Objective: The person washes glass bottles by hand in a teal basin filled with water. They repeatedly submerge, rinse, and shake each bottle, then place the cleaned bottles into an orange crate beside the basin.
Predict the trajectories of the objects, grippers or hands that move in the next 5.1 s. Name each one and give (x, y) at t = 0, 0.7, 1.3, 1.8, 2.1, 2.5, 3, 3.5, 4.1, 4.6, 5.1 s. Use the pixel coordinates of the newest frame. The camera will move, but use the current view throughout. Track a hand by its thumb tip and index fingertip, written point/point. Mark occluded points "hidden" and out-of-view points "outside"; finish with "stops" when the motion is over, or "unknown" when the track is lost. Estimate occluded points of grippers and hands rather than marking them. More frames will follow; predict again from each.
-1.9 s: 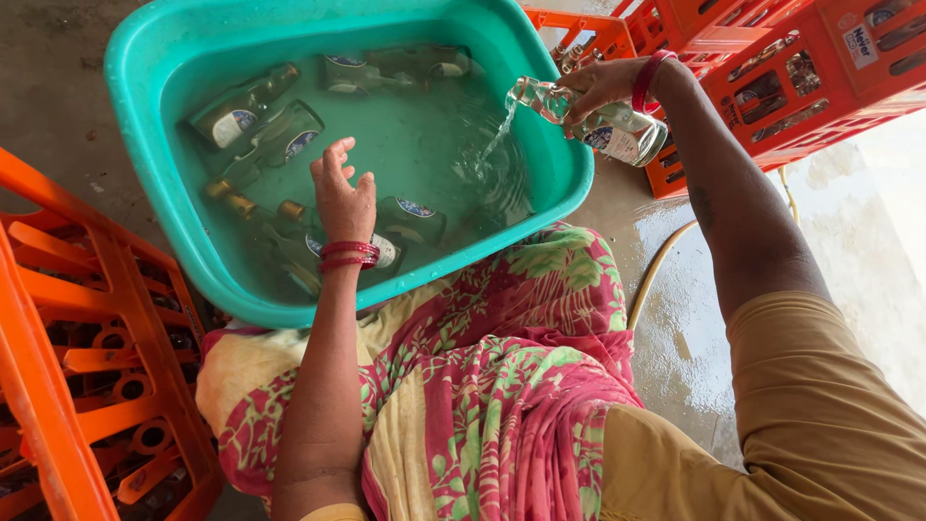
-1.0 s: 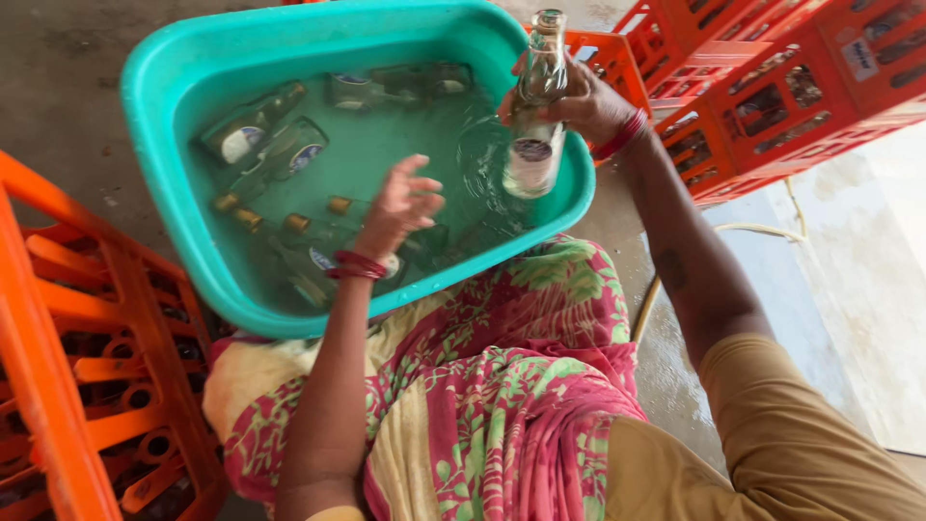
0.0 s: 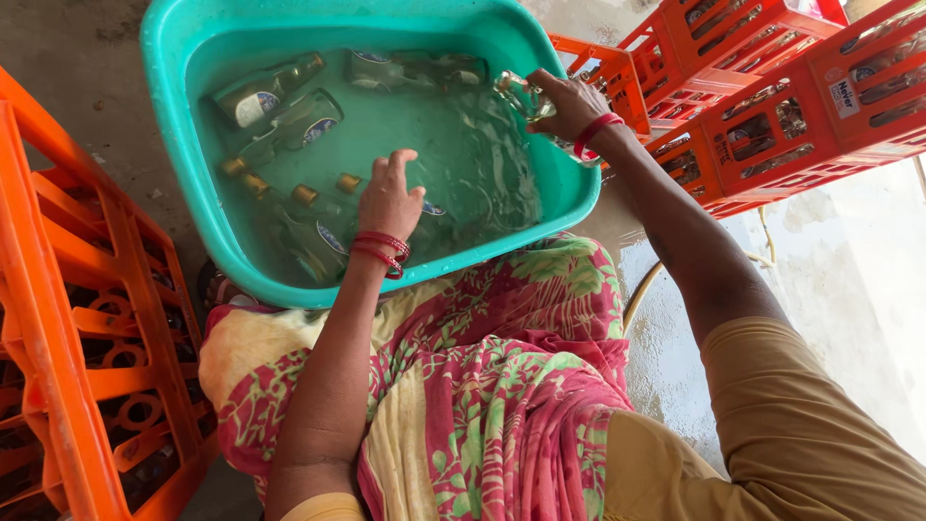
clear glass bottle with blue-white label: (550, 116) (603, 108) (520, 123) (494, 141) (573, 155) (596, 163) (608, 157) (612, 151) (590, 135) (388, 142) (387, 162)
left hand: (420, 189)/(409, 153) (408, 189)/(399, 157) (481, 206)/(474, 159) (489, 226)/(461, 169) (424, 199)/(416, 152) (424, 202)/(418, 158) (424, 203)/(418, 161) (422, 204)/(418, 164) (443, 192)/(429, 159) (375, 119)/(365, 114) (352, 152)/(346, 143)
right hand: (527, 132)/(529, 83) (571, 129)/(567, 82) (531, 124)/(506, 71) (475, 125)/(472, 92) (540, 148)/(527, 126) (566, 158)/(555, 126) (575, 158)/(558, 131) (579, 153)/(567, 115) (551, 146)/(532, 120) (379, 161)/(360, 110) (486, 134)/(464, 136)

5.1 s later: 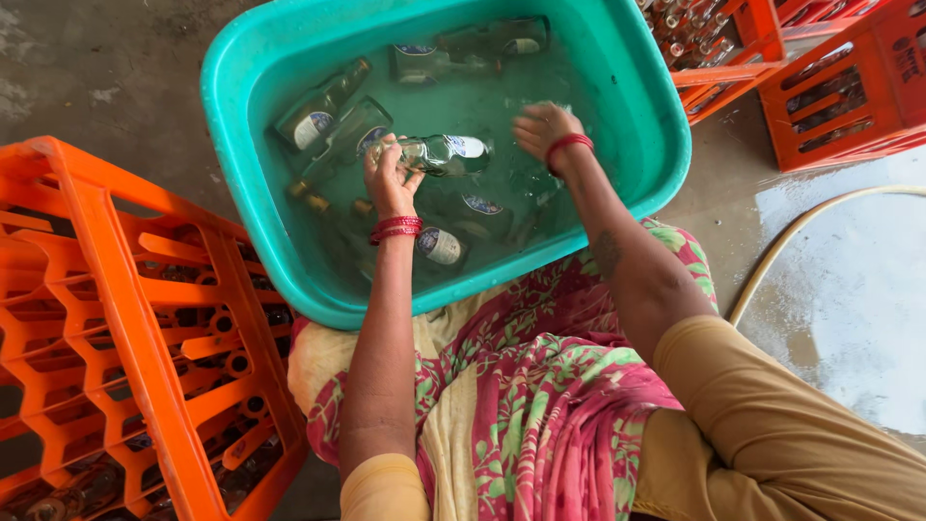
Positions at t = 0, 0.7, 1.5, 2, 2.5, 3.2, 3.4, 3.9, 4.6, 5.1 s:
clear glass bottle with blue-white label: (431, 153) (406, 152) (464, 155) (444, 157) (487, 141) (488, 103) (496, 90) (520, 74) (540, 51) (486, 113)
left hand: (395, 148)/(389, 139) (388, 148)/(378, 135) (422, 142)/(412, 130) (414, 152)/(407, 134) (419, 127)/(421, 108) (393, 130)/(398, 84) (408, 127)/(401, 79) (438, 129)/(409, 79) (460, 137)/(445, 86) (423, 121)/(409, 84)
right hand: (540, 102)/(517, 107) (437, 152)/(431, 121) (532, 111)/(534, 111) (449, 182)/(433, 123) (533, 183)/(526, 117) (568, 121)/(552, 25) (581, 103)/outside (598, 72)/(596, 0) outside (562, 100)/(537, 97)

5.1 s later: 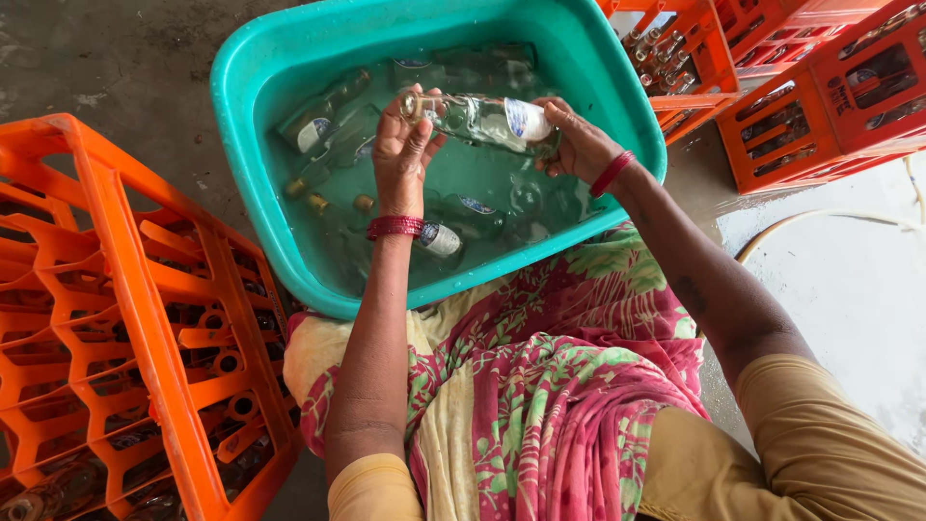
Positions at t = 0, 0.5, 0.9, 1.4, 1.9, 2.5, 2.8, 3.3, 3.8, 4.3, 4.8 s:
clear glass bottle with blue-white label: (485, 120) (496, 113) (499, 104) (505, 95) (512, 90) (484, 135) (503, 173) stops
left hand: (428, 123)/(415, 90) (428, 128)/(420, 102) (432, 131)/(417, 103) (434, 131)/(411, 100) (427, 127)/(427, 103) (435, 139)/(424, 130) (418, 150)/(379, 121) (393, 148)/(361, 123) (392, 148)/(367, 124) stops
right hand: (553, 110)/(530, 109) (566, 88)/(551, 101) (572, 68)/(558, 88) (569, 57)/(568, 67) (568, 56)/(578, 57) (471, 169)/(444, 117) (490, 186)/(474, 156) (497, 187)/(480, 163) stops

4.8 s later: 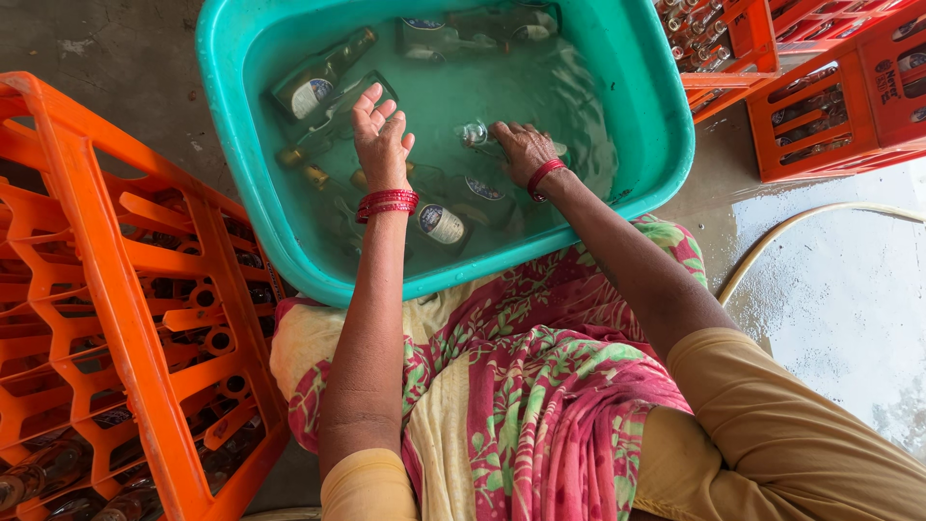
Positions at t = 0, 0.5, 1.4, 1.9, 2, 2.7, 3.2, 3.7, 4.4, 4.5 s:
clear glass bottle with blue-white label: (521, 146) (518, 147) outside (545, 79) (569, 86) (608, 88) (612, 72) (613, 55) (626, 34) (626, 34)
right hand: (505, 164)/(495, 133) (502, 165)/(493, 134) outside (528, 83)/(528, 23) (542, 100)/(518, 31) (591, 113)/(546, 64) (603, 99)/(545, 50) (609, 86)/(550, 38) stops

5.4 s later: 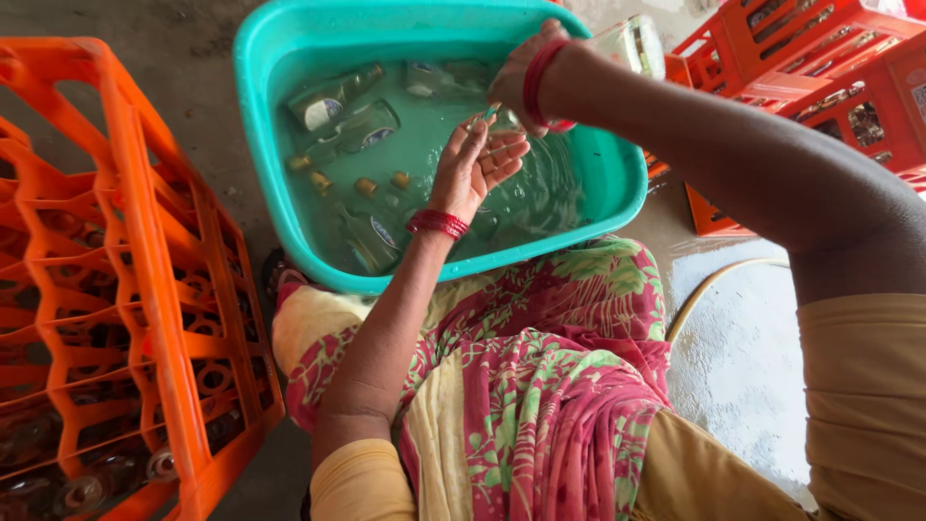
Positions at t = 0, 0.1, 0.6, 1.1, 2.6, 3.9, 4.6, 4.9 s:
clear glass bottle with blue-white label: (582, 75) (564, 81) (415, 88) (217, 118) (100, 422) hidden hidden hidden
clear glass bottle with blue-white label: (475, 75) (475, 75) (475, 75) (475, 75) hidden (531, 177) (510, 187) (511, 192)
left hand: (475, 125)/(492, 119) (468, 122)/(479, 114) (354, 67)/(332, 33) (75, 115)/(2, 40) (130, 414)/(94, 395) (494, 181)/(484, 168) (481, 147)/(472, 151) (474, 169)/(458, 167)
right hand: (554, 129)/(498, 104) (541, 134)/(493, 109) (546, 136)/(531, 95) (501, 211)/(496, 199) (495, 231)/(489, 202) (534, 213)/(537, 183) (475, 203)/(473, 183) (472, 202)/(488, 187)

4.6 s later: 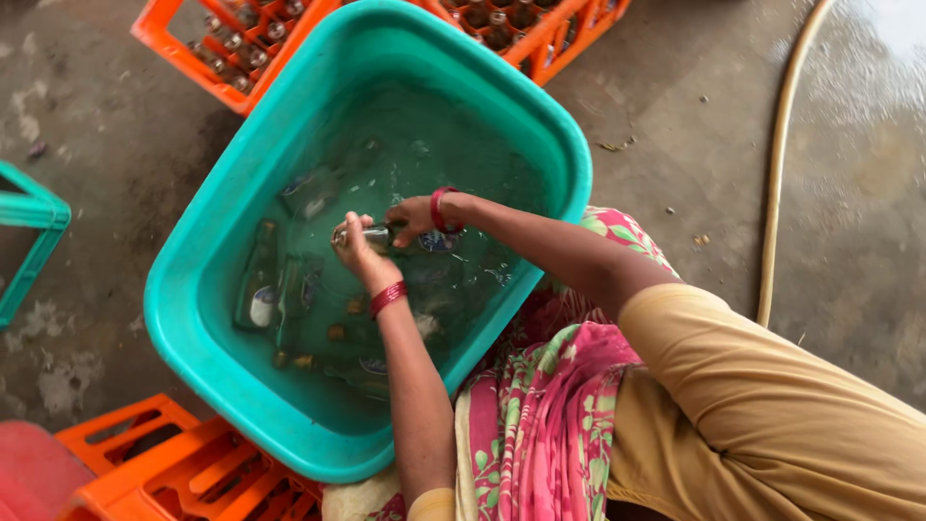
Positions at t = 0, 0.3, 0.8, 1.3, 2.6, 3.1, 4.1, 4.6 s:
clear glass bottle with blue-white label: (394, 234) (390, 245) (387, 239) (374, 236) (353, 254) (362, 254) (324, 303) (359, 253)
left hand: (348, 217)/(348, 222) (367, 229)/(356, 237) (357, 225)/(349, 235) (345, 225)/(340, 228) (330, 235)/(336, 232) (340, 225)/(329, 222) (262, 210)/(266, 212) (357, 295)/(338, 280)
right hand: (395, 251)/(385, 231) (389, 257)/(391, 233) (392, 240)/(380, 220) (384, 234)/(371, 213) (395, 252)/(360, 234) (389, 258)/(376, 228) (406, 261)/(357, 195) (425, 210)/(379, 164)

